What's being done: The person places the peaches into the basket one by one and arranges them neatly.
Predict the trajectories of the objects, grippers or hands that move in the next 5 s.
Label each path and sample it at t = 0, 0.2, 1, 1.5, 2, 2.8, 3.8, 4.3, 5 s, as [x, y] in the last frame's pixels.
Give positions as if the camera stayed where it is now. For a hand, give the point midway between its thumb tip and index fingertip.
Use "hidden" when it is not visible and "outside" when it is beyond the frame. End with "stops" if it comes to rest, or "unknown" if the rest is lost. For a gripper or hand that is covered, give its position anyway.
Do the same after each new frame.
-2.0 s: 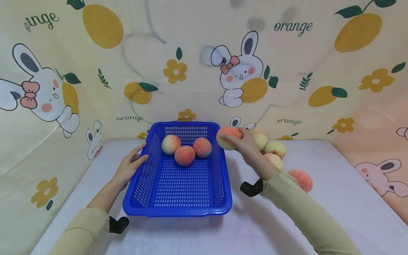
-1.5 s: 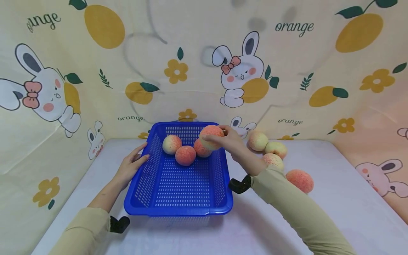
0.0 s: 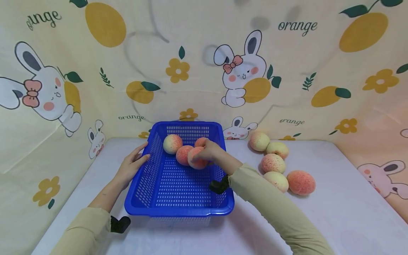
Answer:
pale yellow peach with pink side: [276, 182] [276, 182] [276, 182] [276, 182] [276, 182] [276, 182] [276, 182] [274, 186] [257, 172]
right hand: [200, 153] [202, 155] [203, 155] [214, 150] [232, 148] [258, 161] [272, 179] [273, 182] [258, 167]

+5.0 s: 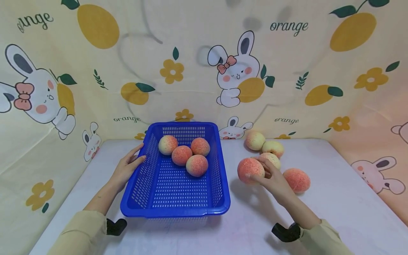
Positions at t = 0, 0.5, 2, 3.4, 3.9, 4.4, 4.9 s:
pale yellow peach with pink side: [251, 171] [233, 158] [192, 182] [182, 187] stops
right hand: [253, 166] [236, 153] [193, 178] [200, 169] [223, 153] [246, 149] [257, 152]

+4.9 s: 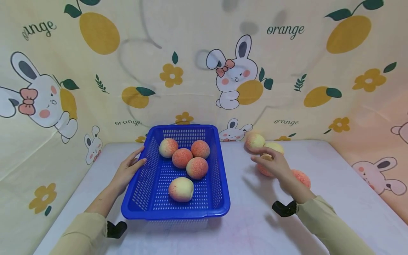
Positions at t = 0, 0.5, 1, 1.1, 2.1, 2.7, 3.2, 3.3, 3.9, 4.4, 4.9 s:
speckled pink peach: [267, 166] [267, 166] [265, 165] [264, 165] [259, 169] [249, 161] [242, 161] [240, 160] [226, 158] [210, 167] [200, 174]
right hand: [256, 154] [262, 156] [262, 161] [263, 161] [262, 165] [255, 160] [247, 160] [245, 159] [228, 155] [211, 165] [202, 172]

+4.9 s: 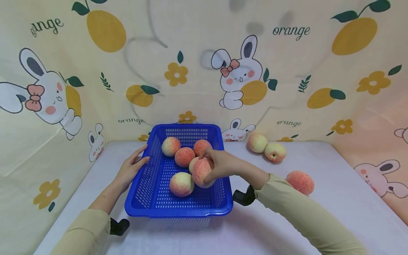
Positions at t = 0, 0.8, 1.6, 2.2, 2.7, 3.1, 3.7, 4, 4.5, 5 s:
speckled pink peach: [204, 173] [200, 182] [198, 197] stops
right hand: [205, 171] [200, 180] [204, 171] [221, 156] [241, 145] [250, 144] [262, 140] [265, 138] [277, 137] [278, 142]

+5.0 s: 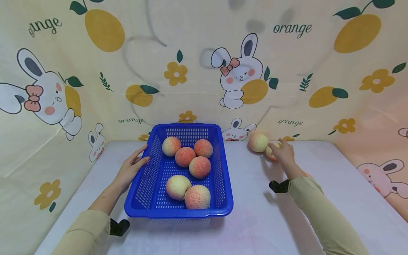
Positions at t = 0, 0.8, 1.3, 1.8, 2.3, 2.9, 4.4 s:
pale yellow peach: [274, 152] [273, 155] [268, 158] [259, 159] [249, 156] [238, 149] [199, 163]
right hand: [279, 142] [278, 150] [273, 153] [263, 153] [254, 150] [242, 143] [200, 158]

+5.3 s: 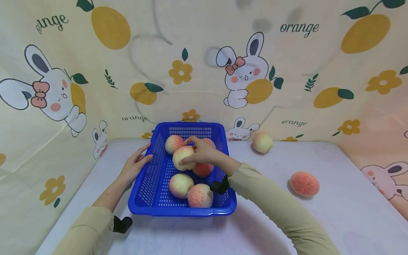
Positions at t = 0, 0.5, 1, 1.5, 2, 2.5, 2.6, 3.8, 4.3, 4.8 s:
pale yellow peach: [184, 158] [177, 159] [174, 164] [172, 168] stops
right hand: [185, 154] [178, 155] [173, 159] [171, 164] [173, 164] [177, 161] [178, 161] [203, 142] [217, 133] [232, 131]

